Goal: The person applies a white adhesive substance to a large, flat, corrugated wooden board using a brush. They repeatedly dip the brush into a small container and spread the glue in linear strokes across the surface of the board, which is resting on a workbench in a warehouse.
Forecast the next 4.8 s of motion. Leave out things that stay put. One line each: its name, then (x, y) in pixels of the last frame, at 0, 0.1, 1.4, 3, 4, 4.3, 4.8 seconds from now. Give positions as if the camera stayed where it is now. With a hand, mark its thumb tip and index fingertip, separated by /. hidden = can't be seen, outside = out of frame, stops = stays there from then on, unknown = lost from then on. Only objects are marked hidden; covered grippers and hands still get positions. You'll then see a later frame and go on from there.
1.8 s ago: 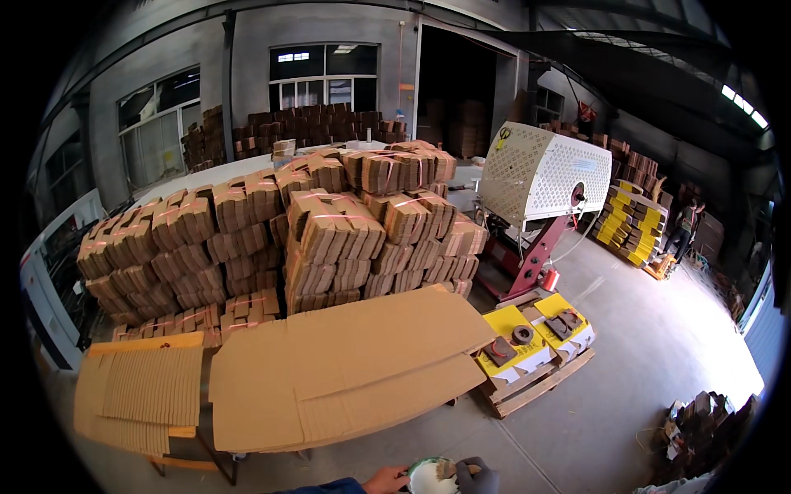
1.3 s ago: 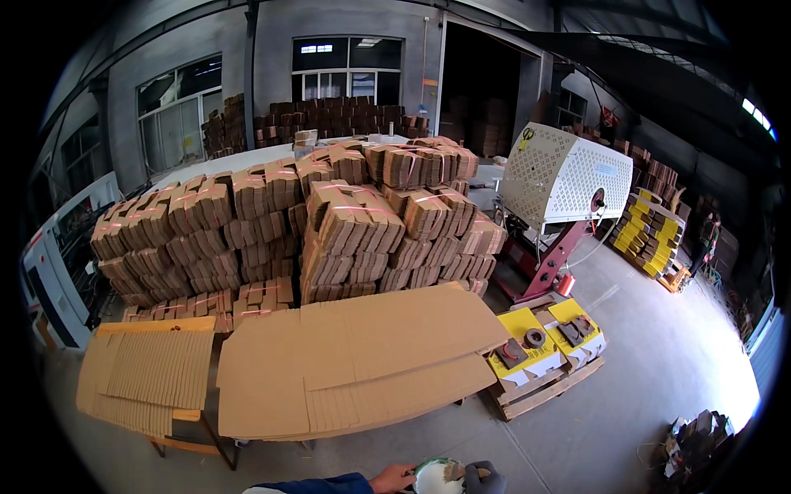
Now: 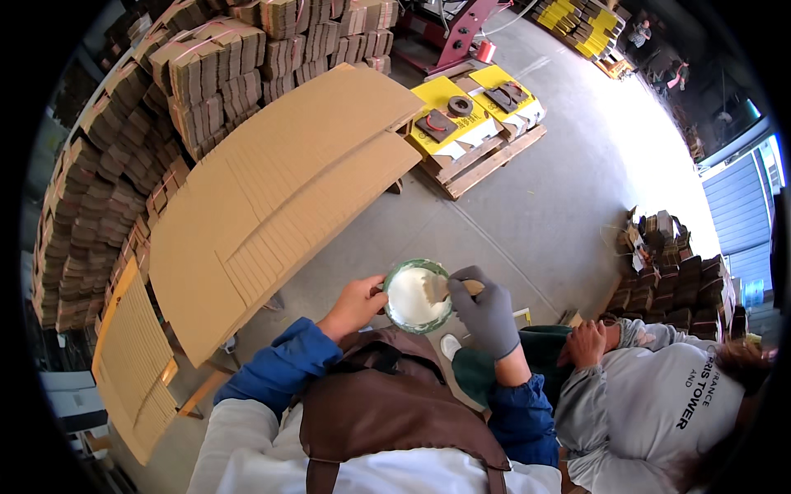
small green glue bowl: (418, 296) (418, 298) (415, 270) (274, 147) (477, 137) (472, 165) (468, 172)
wooden-handled glue brush: (446, 288) (440, 293) (456, 266) (294, 153) (489, 140) (481, 167) (473, 180)
left hand: (386, 294)/(392, 281) (389, 298)/(395, 284) (397, 273)/(399, 267) (274, 189)/(276, 181) (458, 168)/(454, 166) (458, 187)/(454, 186) (454, 191)/(450, 188)
right hand: (456, 281)/(457, 281) (446, 289)/(448, 287) (490, 248)/(482, 254) (307, 143)/(307, 147) (497, 139)/(495, 142) (488, 168)/(486, 170) (477, 181)/(477, 182)

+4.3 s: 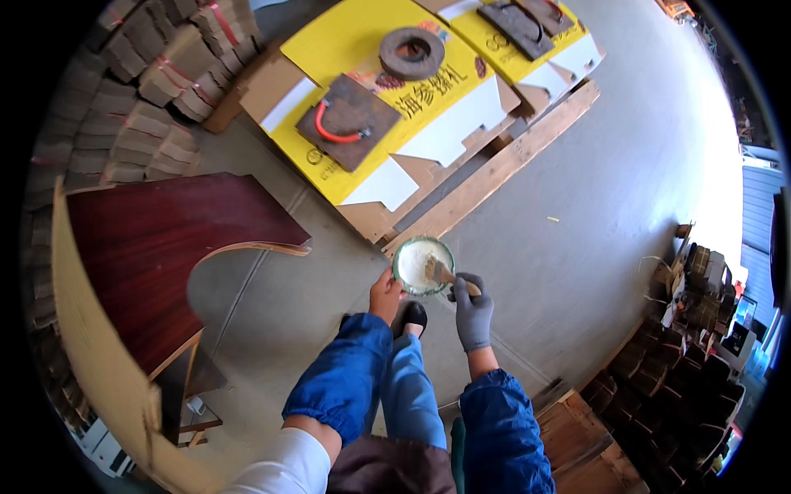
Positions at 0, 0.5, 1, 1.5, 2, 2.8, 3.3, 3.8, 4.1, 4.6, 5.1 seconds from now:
small green glue bowl: (423, 266) (425, 243) (420, 247) stops
wooden-handled glue brush: (445, 274) (437, 255) (432, 251) (436, 257) (466, 318) (100, 382) (63, 322) (60, 300) (59, 232) (53, 280) (63, 268)
left hand: (400, 283)/(397, 268) (403, 257)/(400, 243) (379, 255)/(383, 255) (382, 265)/(388, 270) (406, 269)/(438, 270) (103, 381)/(93, 369) (117, 373)/(104, 356) stops
right hand: (458, 283)/(456, 281) (445, 262)/(446, 259) (444, 256)/(442, 254) (463, 260)/(451, 259) (489, 300)/(473, 298) (71, 378)/(82, 379) (52, 305)/(60, 304) (51, 282)/(56, 281) (49, 211)/(57, 208) (52, 285)/(51, 271) (80, 321)/(73, 303)

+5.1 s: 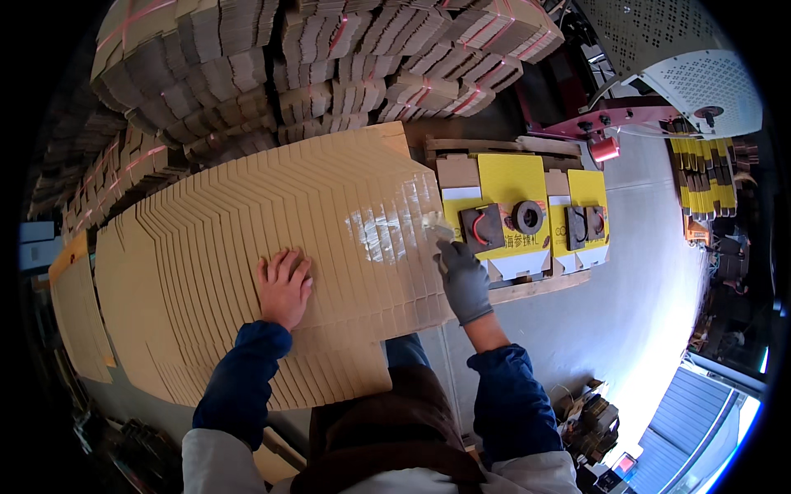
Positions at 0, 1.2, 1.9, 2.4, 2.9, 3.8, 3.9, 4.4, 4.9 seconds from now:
wooden-handled glue brush: (439, 230) (443, 263) (444, 209) (459, 199) (462, 267) (466, 290) (459, 291) (415, 269) (453, 281)
right hand: (430, 266)/(429, 252) (438, 287)/(443, 274) (443, 225)/(447, 214) (457, 205)/(460, 198) (467, 280)/(470, 271) (462, 316)/(463, 303) (458, 318)/(459, 306) (421, 290)/(422, 274) (441, 310)/(439, 294)

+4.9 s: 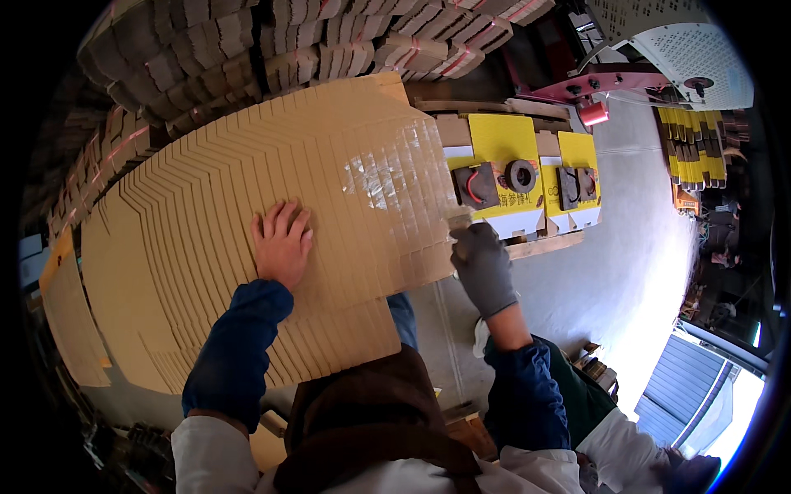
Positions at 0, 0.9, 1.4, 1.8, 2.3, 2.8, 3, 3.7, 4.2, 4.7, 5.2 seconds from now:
wooden-handled glue brush: (460, 222) (463, 201) (365, 172) (404, 130) (429, 123) (452, 141) (338, 187) (419, 124) (421, 117) (399, 118) (404, 132)
right hand: (450, 254)/(447, 237) (445, 236)/(443, 222) (382, 193)/(379, 180) (401, 138)/(403, 135) (429, 125)/(433, 125) (438, 147)/(436, 142) (358, 201)/(356, 190) (430, 117)/(429, 115) (433, 114)/(433, 113) (404, 113)/(405, 113) (413, 136)/(416, 133)

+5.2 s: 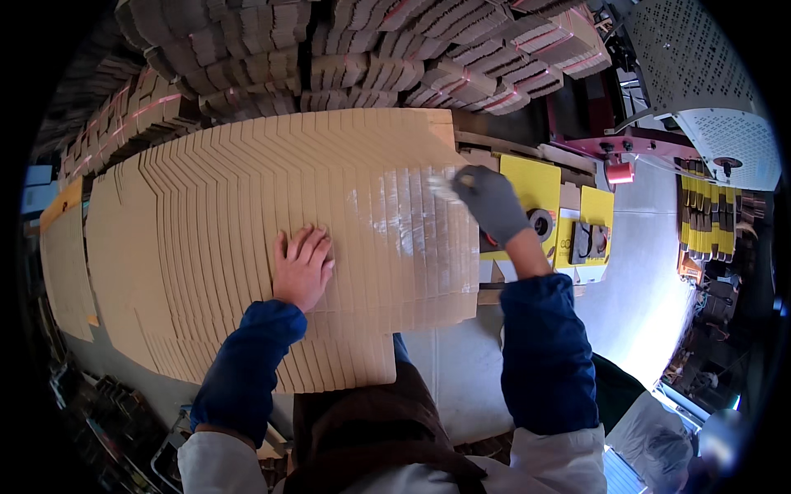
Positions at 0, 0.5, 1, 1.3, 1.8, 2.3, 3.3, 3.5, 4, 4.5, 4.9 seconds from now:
wooden-handled glue brush: (447, 184) (401, 258) (420, 224) (428, 228) (475, 206) (418, 285) (479, 292) (533, 316) (467, 311) (462, 306) (461, 310)
left hand: (329, 263)/(329, 240) (329, 259)/(327, 238) (331, 259)/(329, 238) (330, 260)/(329, 238) (328, 263)/(328, 240) (326, 260)/(324, 238) (326, 253)/(325, 231) (320, 252)/(322, 231) (273, 239)/(269, 211) (259, 238)/(251, 203) (258, 240)/(253, 204)
right hand: (456, 190)/(458, 187) (413, 281)/(412, 268) (428, 239)/(428, 227) (427, 253)/(428, 237) (471, 227)/(474, 219) (420, 311)/(419, 297) (477, 306)/(481, 302) (537, 327)/(537, 323) (464, 314)/(467, 312) stops

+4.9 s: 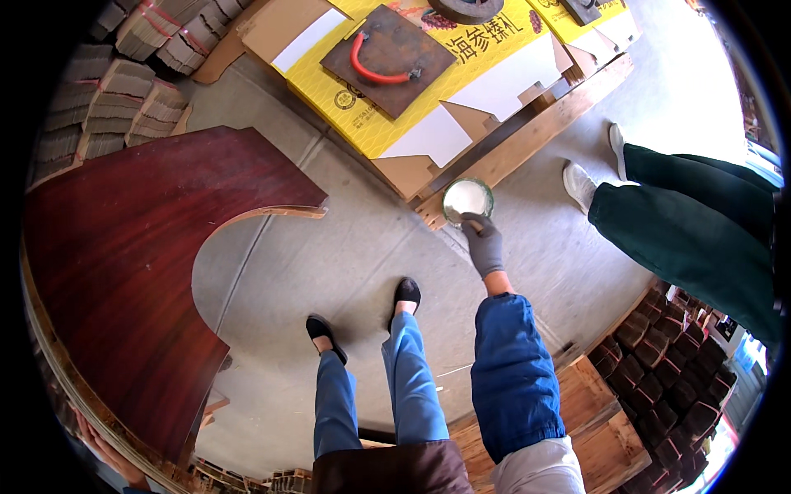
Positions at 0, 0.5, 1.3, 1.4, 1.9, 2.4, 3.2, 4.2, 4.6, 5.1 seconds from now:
wooden-handled glue brush: (462, 219) (466, 217) outside outside (98, 423) hidden hidden hidden hidden (72, 407)
left hand: (93, 438)/(76, 414) (96, 446)/(76, 422) (104, 428)/(85, 411) (99, 437)/(81, 424) (118, 426)/(104, 414) (122, 428)/(107, 416) (127, 429)/(110, 416) stops
right hand: (465, 224)/(464, 217) (485, 223)/(482, 218) outside unknown

